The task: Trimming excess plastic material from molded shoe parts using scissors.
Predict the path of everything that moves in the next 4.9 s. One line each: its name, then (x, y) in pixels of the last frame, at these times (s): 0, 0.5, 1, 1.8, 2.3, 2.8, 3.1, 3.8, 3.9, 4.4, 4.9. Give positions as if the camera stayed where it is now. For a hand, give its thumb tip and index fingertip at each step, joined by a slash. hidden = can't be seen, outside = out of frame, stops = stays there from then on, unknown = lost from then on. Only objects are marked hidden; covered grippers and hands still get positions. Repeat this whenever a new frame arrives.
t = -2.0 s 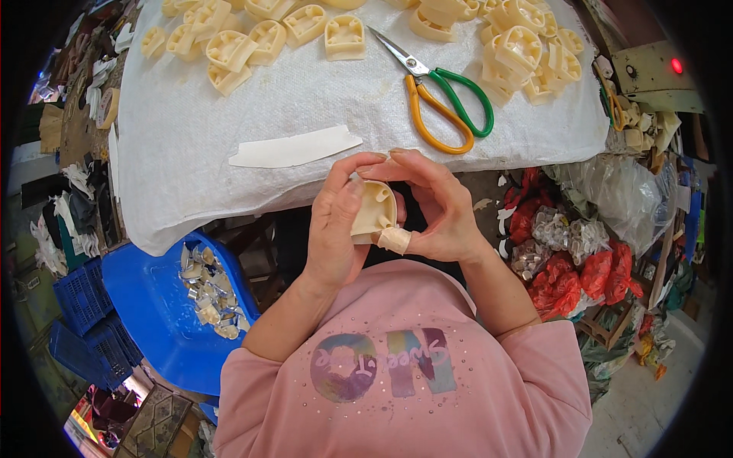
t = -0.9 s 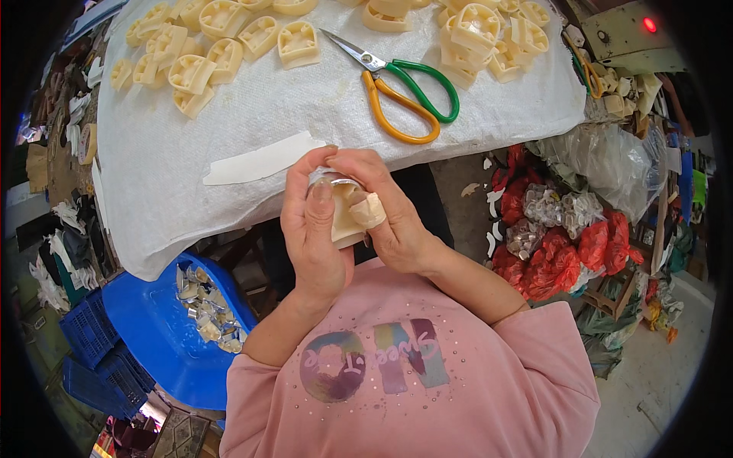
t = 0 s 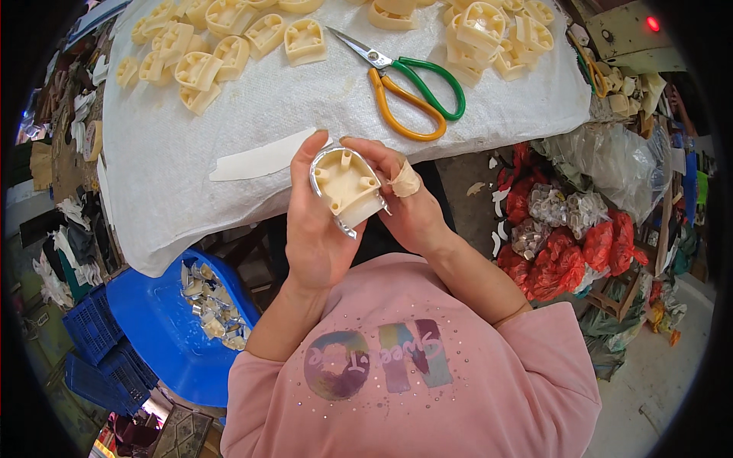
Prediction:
cream plastic heel with silver covering: (348, 188) (347, 188) (348, 181) (367, 194) (364, 183) (356, 163) (349, 166) (316, 179) (319, 179) (326, 183) (328, 175)
scissors with green and orange handles: (392, 71) (392, 71) (392, 71) (392, 71) (392, 71) (392, 71) (392, 71) (392, 71) (392, 71) (392, 70) (446, 206)
left hand: (301, 185)/(325, 135) (311, 174)/(327, 136) (369, 206)/(335, 147) (380, 208)/(349, 166) (367, 192)/(351, 147) (372, 188)/(330, 139) (360, 195)/(332, 142) (282, 197)/(312, 140) (289, 197)/(316, 134) (350, 220)/(320, 152) (340, 205)/(319, 150)
right hand: (373, 164)/(339, 152) (364, 182)/(345, 152) (363, 184)/(361, 142) (387, 161)/(356, 155) (387, 157)/(353, 140) (368, 161)/(358, 122) (382, 158)/(366, 122) (367, 196)/(360, 164) (364, 198)/(358, 172) (427, 106)/(413, 75) (432, 242)/(425, 181)

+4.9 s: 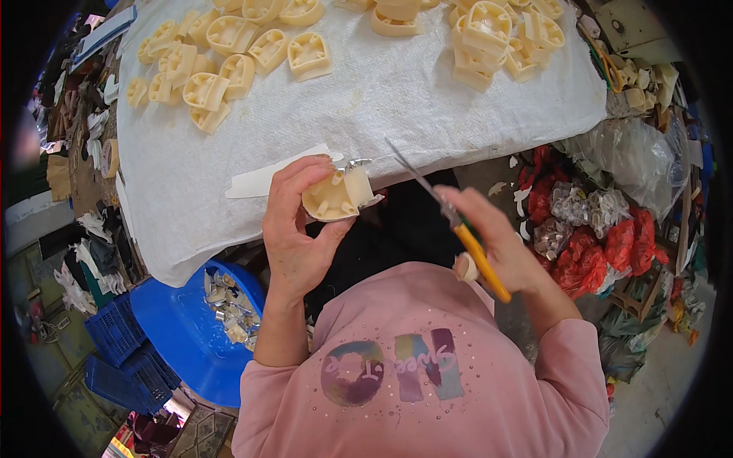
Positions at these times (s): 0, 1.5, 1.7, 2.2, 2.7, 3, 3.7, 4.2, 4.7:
cream plastic heel with silver covering: (338, 192) (334, 193) (331, 195) (339, 200) (350, 206) (350, 204) (402, 136) (392, 140) (383, 139)
scissors with green and orange handles: (456, 221) (473, 222) (477, 222) (474, 224) (479, 226) (478, 226) (539, 137) (516, 126) (509, 118)
left hand: (352, 220)/(328, 168) (339, 221)/(322, 165) (342, 226)/(324, 164) (340, 230)/(344, 173) (351, 241)/(353, 178) (357, 238)/(352, 175) (390, 160)/(403, 107) (376, 164)/(398, 113) (368, 165)/(394, 112)
right hand: (445, 255)/(436, 193) (468, 245)/(458, 200) (475, 247)/(464, 194) (486, 239)/(467, 203) (502, 245)/(469, 204) (490, 236)/(483, 208) (522, 172)/(507, 99) (479, 141)/(474, 101) (479, 132)/(472, 90)

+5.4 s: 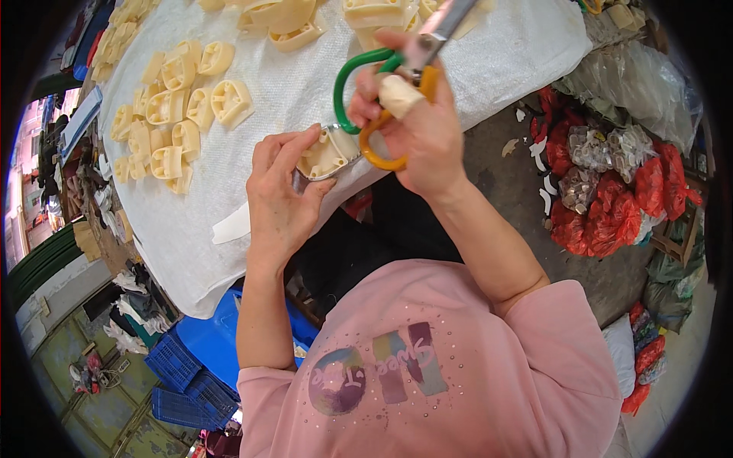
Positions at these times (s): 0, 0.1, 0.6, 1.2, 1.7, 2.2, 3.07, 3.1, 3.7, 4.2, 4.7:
cream plastic heel with silver covering: (328, 152) (327, 153) (329, 152) (334, 146) (218, 288) (258, 323) hidden hidden hidden hidden hidden
scissors with green and orange handles: (410, 66) (460, 60) (414, 116) (425, 82) (338, 89) (365, 71) (341, 91) stops
white-backed covering strip: (234, 224) (234, 224) (234, 224) (234, 224) (234, 224) (234, 224) (235, 227) (237, 224) (236, 232) (254, 212) (246, 203)
left hand: (324, 183)/(317, 126) (323, 185)/(314, 130) (324, 180)/(319, 126) (328, 175)/(317, 129) (234, 290)/(203, 289) (269, 317)/(248, 323) (194, 263)/(180, 258) (195, 259)/(180, 254) (209, 249)/(193, 244) (204, 243)/(184, 236) (199, 235)/(181, 230)
right hand: (383, 89)/(377, 41) (432, 85)/(425, 25) (384, 142)/(366, 86) (395, 122)/(387, 54) (358, 121)/(328, 73) (383, 102)/(374, 65) (278, 213)/(253, 203) (280, 212)/(256, 203) (282, 229)/(261, 218) (299, 202)/(281, 201) (291, 195)/(273, 193)

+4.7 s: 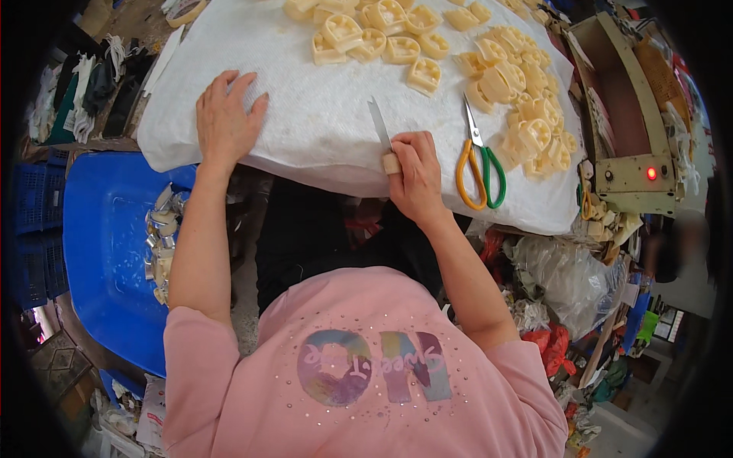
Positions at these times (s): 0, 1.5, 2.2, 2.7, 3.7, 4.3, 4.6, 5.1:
white-backed covering strip: (381, 129) (388, 129) (384, 133) (378, 141) (367, 147) (370, 150) (377, 144) (376, 141)
left hand: (259, 97)/(252, 74) (261, 93)/(254, 76) (259, 95)/(252, 79) (254, 100)/(251, 82) (248, 109)/(245, 85) (244, 112)/(242, 85) (252, 108)/(248, 84) (254, 108)/(248, 85)
right hand: (392, 160)/(393, 146) (396, 160)/(397, 148) (392, 162)/(393, 150) (387, 169)/(388, 155) (378, 175)/(384, 163) (380, 179)/(383, 168) (385, 175)/(389, 163) (387, 173)/(391, 161)

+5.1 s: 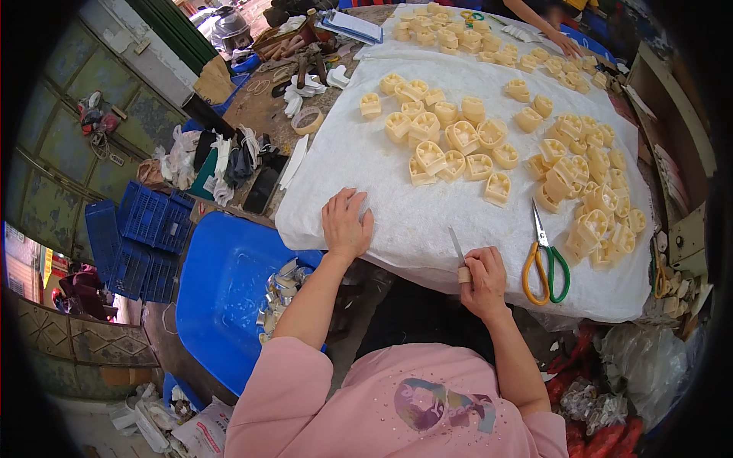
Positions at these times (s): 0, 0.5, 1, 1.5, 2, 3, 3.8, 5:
white-backed covering strip: (457, 247) (466, 242) (471, 248) (468, 237) (444, 231) (424, 230) (428, 234) (448, 245)
cream plastic heel: hidden hidden hidden hidden hidden hidden (512, 217) (483, 267)
left hand: (367, 214)/(362, 196) (371, 216)/(365, 198) (372, 218)/(369, 199) (356, 218)/(357, 198) (442, 232)/(459, 233) (423, 229)/(435, 218) (420, 230)/(437, 220) (455, 244)/(477, 237)
right hand: (467, 273)/(468, 264) (471, 271)/(474, 261) (472, 276)/(477, 266) (468, 267)/(475, 260) (458, 265)/(465, 250) (529, 140)/(518, 109) (521, 227)/(517, 206) (487, 270)/(498, 250)

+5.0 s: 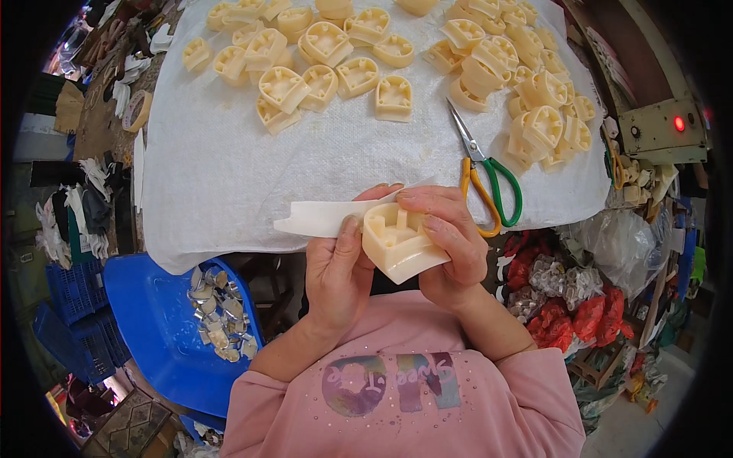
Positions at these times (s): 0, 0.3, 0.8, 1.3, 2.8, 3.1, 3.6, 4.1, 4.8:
white-backed covering strip: (341, 218) (343, 218) (345, 212) (353, 223) (363, 261) (368, 249) (369, 239) (371, 236) (376, 245)
cream plastic heel: (403, 240) (399, 237) (392, 221) (377, 225) (384, 254) (385, 247) (383, 242) (384, 240) (394, 255)
left hand: (350, 217)/(381, 186) (340, 219)/(378, 189) (336, 212)/(364, 186) (349, 227)/(357, 213) (376, 235)/(400, 219) (364, 232)/(369, 196) (359, 251)/(361, 244) (363, 247)/(365, 240) (385, 243)/(375, 247)
right hand: (411, 232)/(421, 222) (411, 231)/(417, 216) (402, 223)/(407, 202) (409, 243)/(393, 222) (405, 262)/(389, 245) (403, 259)/(395, 245) (408, 258)/(396, 237) (409, 258)/(394, 239) (412, 262)/(400, 244)

